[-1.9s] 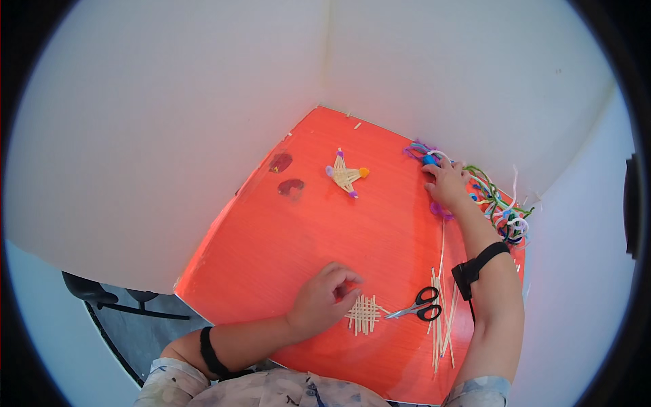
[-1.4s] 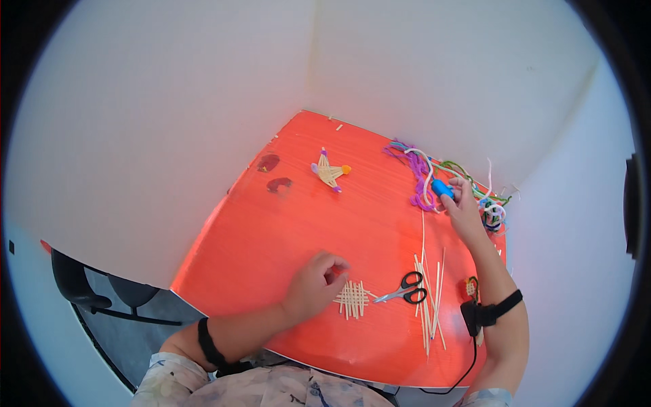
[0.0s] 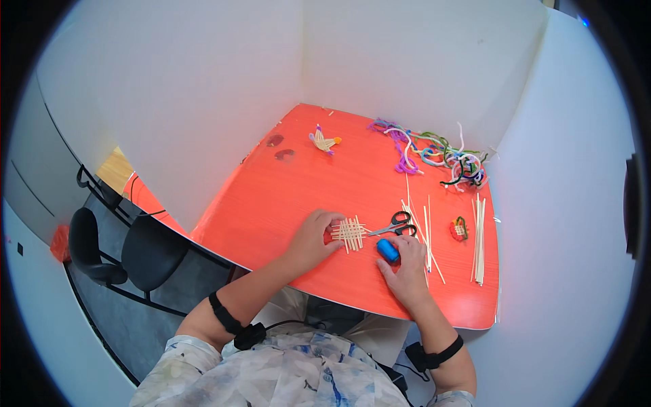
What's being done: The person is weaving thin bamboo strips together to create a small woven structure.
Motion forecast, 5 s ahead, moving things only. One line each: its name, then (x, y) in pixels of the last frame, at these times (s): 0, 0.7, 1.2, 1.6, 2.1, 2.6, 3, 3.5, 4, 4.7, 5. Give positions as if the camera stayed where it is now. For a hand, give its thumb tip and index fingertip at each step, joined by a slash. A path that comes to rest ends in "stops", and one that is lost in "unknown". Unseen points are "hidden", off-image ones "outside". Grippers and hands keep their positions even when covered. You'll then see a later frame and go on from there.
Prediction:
woven bamboo lattice: (349, 233) (365, 231) (367, 232) (366, 233) (343, 231) (348, 254) (348, 251) stops
left hand: (340, 244)/(341, 219) (351, 244)/(352, 223) (353, 239)/(354, 231) (353, 241)/(355, 239) (336, 231)/(336, 235) (342, 253)/(336, 250) (335, 266)/(335, 242) (336, 265)/(338, 243) (336, 264)/(337, 247) (338, 265)/(338, 243) (338, 263)/(338, 239)
right hand: (382, 264)/(393, 238) (375, 239)/(377, 236) (378, 239)/(377, 241) (377, 240)/(376, 241) (372, 256)/(376, 240) (372, 260)/(376, 236) (364, 266)/(368, 243) (362, 265)/(365, 243) (363, 265)/(365, 244) (366, 266)/(374, 236) (380, 268)/(388, 245)

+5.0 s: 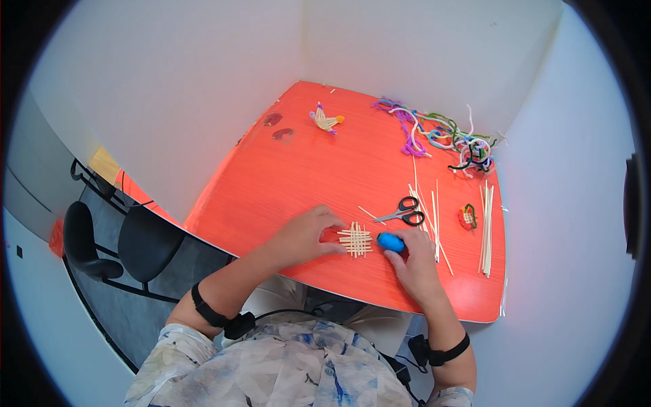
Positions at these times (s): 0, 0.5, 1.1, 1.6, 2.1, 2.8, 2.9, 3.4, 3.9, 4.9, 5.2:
blue thread spool: (391, 242) (390, 239) (381, 224) (379, 222) (360, 213) (308, 162) (297, 151) (279, 130) (327, 169) (345, 178) (345, 178)
left hand: (342, 252)/(342, 226) (360, 238)/(360, 220) (372, 233)/(376, 217) (361, 218)/(370, 216) (346, 208)/(354, 205) (298, 163)/(315, 159) (282, 152)/(303, 146) (262, 130)/(282, 123) (318, 163)/(326, 164) (336, 194)/(329, 173) (348, 246)/(342, 222)
right hand: (386, 257)/(395, 233) (389, 251)/(396, 224) (386, 242)/(392, 232) (386, 236)/(393, 212) (410, 228)/(403, 232) (439, 229)/(431, 229) (437, 231)/(429, 232) (445, 238)/(441, 241) (486, 236)/(478, 244) (436, 234)/(437, 232) (389, 248)/(396, 234)

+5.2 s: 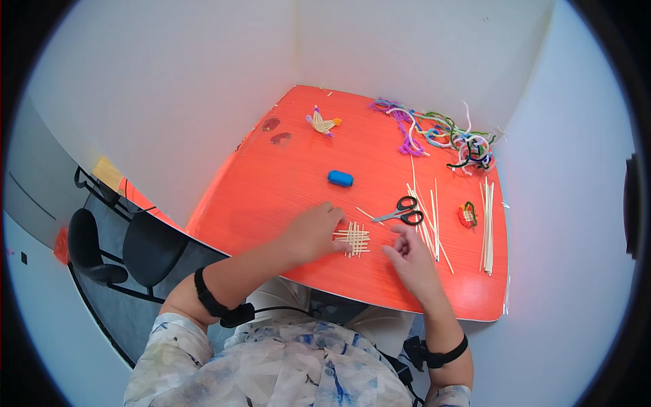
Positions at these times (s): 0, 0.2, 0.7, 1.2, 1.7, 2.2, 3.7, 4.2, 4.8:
woven bamboo lattice: (353, 239) (354, 241) (353, 246) (348, 238) (343, 250) stops
left hand: (346, 246)/(339, 224) (347, 255)/(340, 233) (350, 257)/(346, 223) (349, 234)/(347, 231) (361, 232)/(360, 222) (367, 232)/(367, 233) (370, 234)/(368, 236) (367, 227)/(367, 226) (364, 207)/(364, 212)
right hand: (386, 248)/(393, 233) (367, 257)/(378, 237) (368, 251)/(373, 236) (390, 234)/(382, 223) (393, 232)/(386, 221) (392, 233)/(385, 226) (390, 256)/(399, 221) (379, 234)/(369, 232) (376, 218)/(370, 206)

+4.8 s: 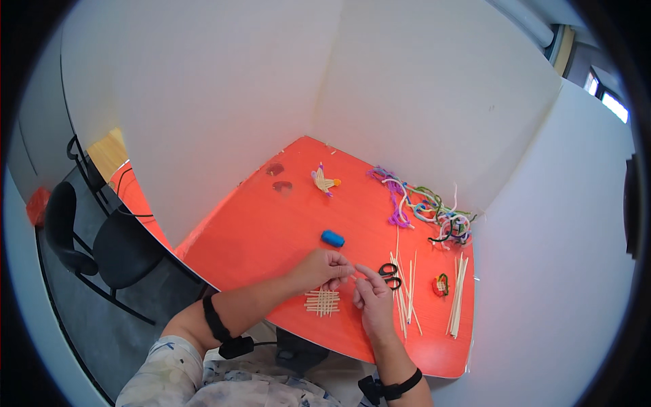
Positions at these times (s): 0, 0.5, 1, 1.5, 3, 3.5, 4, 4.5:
left hand: (351, 267)/(350, 272) (350, 268)/(346, 274) (349, 272)/(346, 276) (347, 261)/(345, 266) (349, 267)/(347, 269) (351, 274)/(349, 277) (349, 277)/(346, 281) (344, 280)/(342, 282)
right hand: (360, 279)/(356, 267) (348, 289)/(355, 266) (348, 291)/(355, 269) (353, 291)/(350, 280) (361, 286)/(353, 283) (352, 292)/(356, 270) (348, 295)/(355, 271) (346, 296)/(350, 273)

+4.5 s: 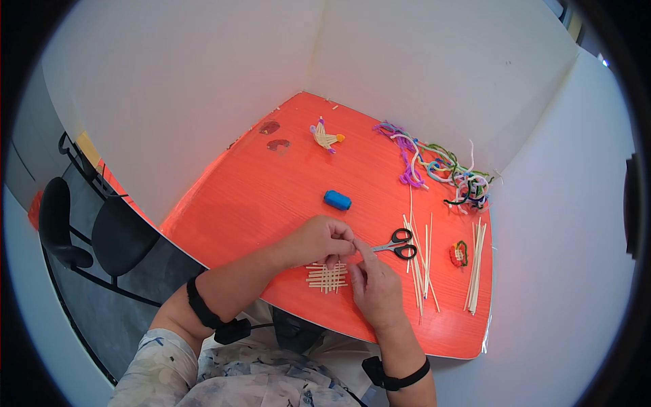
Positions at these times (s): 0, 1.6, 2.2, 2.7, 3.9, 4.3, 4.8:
right hand: (354, 268)/(358, 241) (367, 259)/(370, 256) (366, 261)/(371, 254) (367, 259)/(373, 254) (365, 261)/(370, 254) (366, 262)/(369, 252) (369, 259)/(375, 255)

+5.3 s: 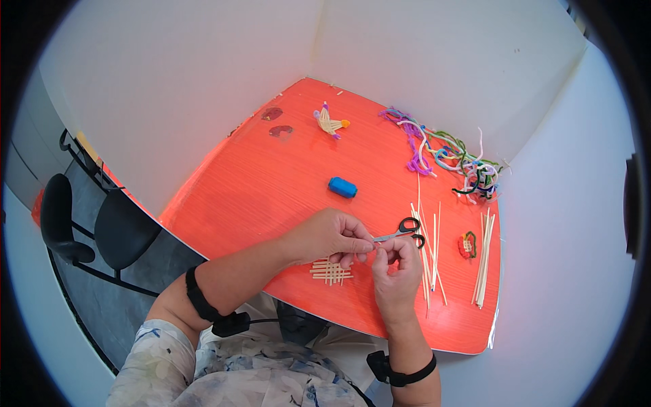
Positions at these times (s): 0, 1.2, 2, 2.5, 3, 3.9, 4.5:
woven bamboo lattice: (332, 268) (332, 268) (332, 268) (332, 268) (334, 263) (357, 249) (366, 225)
left hand: (369, 246)/(368, 250) (366, 235)/(365, 239) (372, 243)/(374, 238) (368, 236)/(372, 231) (332, 259)/(318, 239) (356, 248)/(353, 234) (369, 216)/(373, 215)
right hand: (377, 252)/(383, 250) (401, 241)/(397, 242) (381, 247)/(388, 234) (375, 247)/(374, 246) (372, 246)/(371, 245) (379, 239)/(379, 239) (398, 227)/(399, 228)

